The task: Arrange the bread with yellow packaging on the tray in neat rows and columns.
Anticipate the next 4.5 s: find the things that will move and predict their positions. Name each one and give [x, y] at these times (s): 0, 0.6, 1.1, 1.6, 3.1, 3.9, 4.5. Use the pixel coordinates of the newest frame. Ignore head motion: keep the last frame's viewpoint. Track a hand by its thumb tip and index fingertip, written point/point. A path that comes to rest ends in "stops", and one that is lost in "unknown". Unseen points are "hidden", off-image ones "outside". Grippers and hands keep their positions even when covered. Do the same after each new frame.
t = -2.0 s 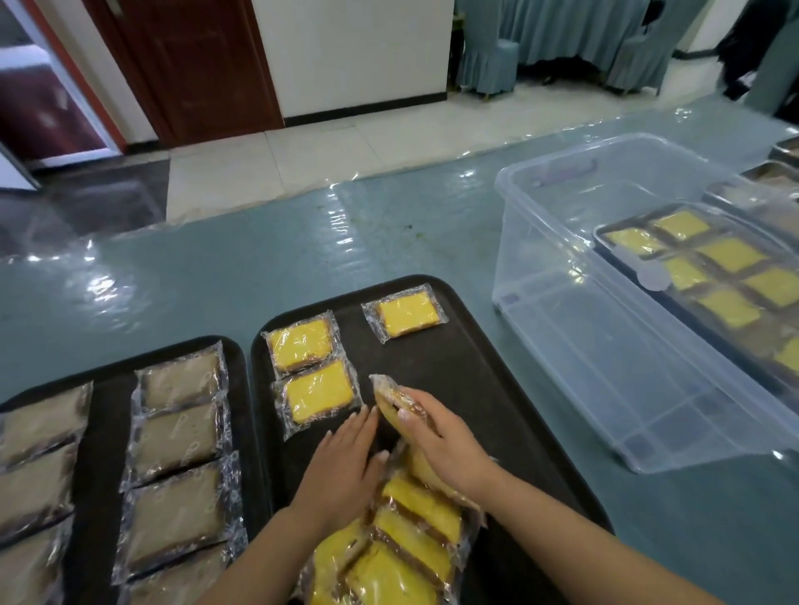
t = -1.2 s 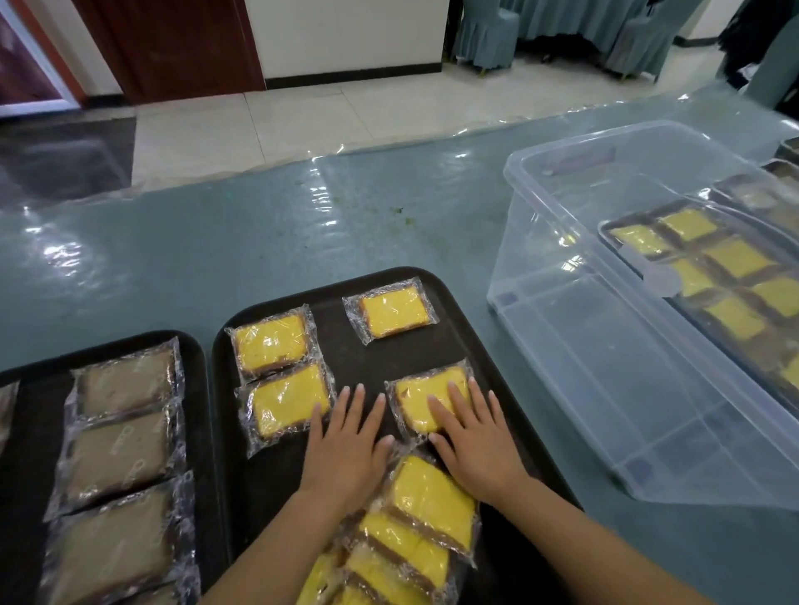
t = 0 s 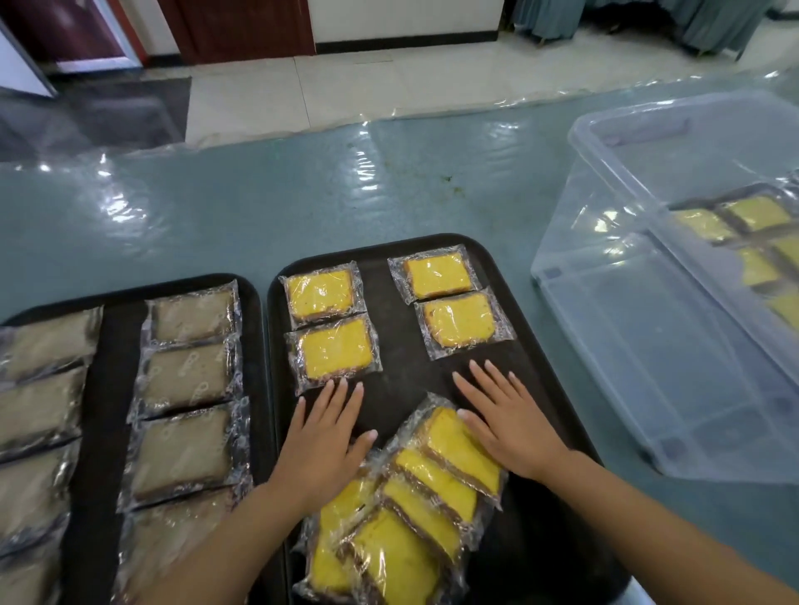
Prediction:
yellow wrapped bread slice: [459, 449] [495, 423] [489, 394] [490, 385] stops
yellow wrapped bread slice: [437, 483] [446, 472] [422, 447] [392, 443] [336, 423] [337, 418] [344, 417]
yellow wrapped bread slice: [421, 518] [421, 518] [421, 518] [421, 518] [478, 473] [499, 460] [517, 454]
left hand: [374, 431]/[359, 377] [409, 504]/[401, 475] [414, 509]/[399, 464] [394, 504]/[373, 463] [389, 456]/[361, 404] [362, 480]/[353, 435] [360, 514]/[345, 460]
right hand: [462, 410]/[454, 369] [530, 463]/[490, 417] [477, 431]/[471, 383] [456, 450]/[454, 396] [476, 494]/[479, 451] [470, 448]/[475, 395] [451, 462]/[448, 420]

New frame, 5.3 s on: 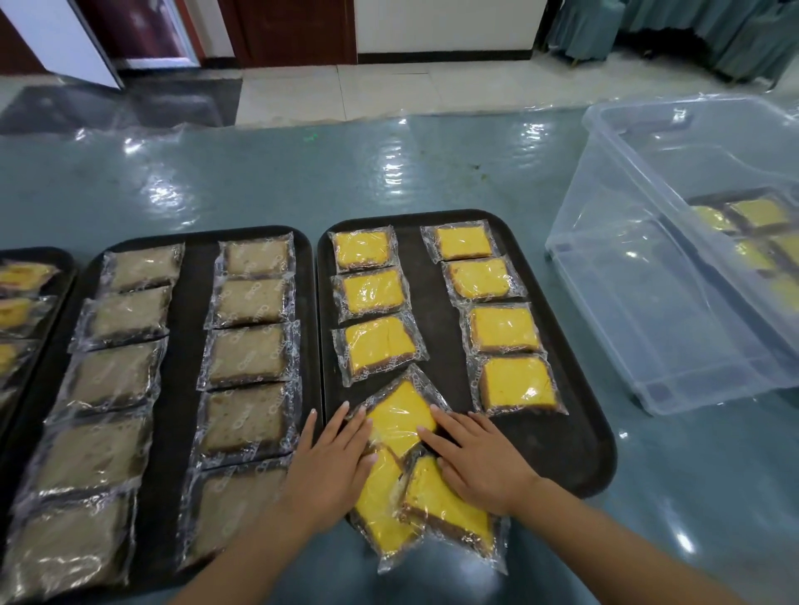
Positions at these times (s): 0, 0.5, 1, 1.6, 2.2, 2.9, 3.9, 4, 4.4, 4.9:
yellow wrapped bread slice: [447, 501] [447, 501] [447, 501] [441, 490] [507, 478] [534, 457] [529, 452] stops
yellow wrapped bread slice: [399, 418] [395, 412] [393, 405] [394, 406] [394, 406] [394, 406] [396, 402] stops
yellow wrapped bread slice: [381, 501] [381, 501] [381, 501] [379, 492] [402, 487] [411, 475] stops
left hand: [371, 447]/[361, 444] [374, 404]/[372, 359] [374, 394]/[373, 349] [369, 481]/[374, 444] [413, 503]/[381, 463] [463, 509]/[430, 444] [446, 481]/[419, 406] [444, 482]/[412, 411] [437, 432]/[408, 369] [426, 416]/[394, 342]
right hand: [434, 452]/[420, 425] [428, 439]/[416, 411] [419, 429]/[414, 407] [448, 494]/[438, 454] [554, 536]/[522, 474] [539, 501]/[526, 444] [504, 454]/[503, 398] [506, 458]/[502, 399] [498, 415]/[497, 370] [480, 377]/[486, 332]

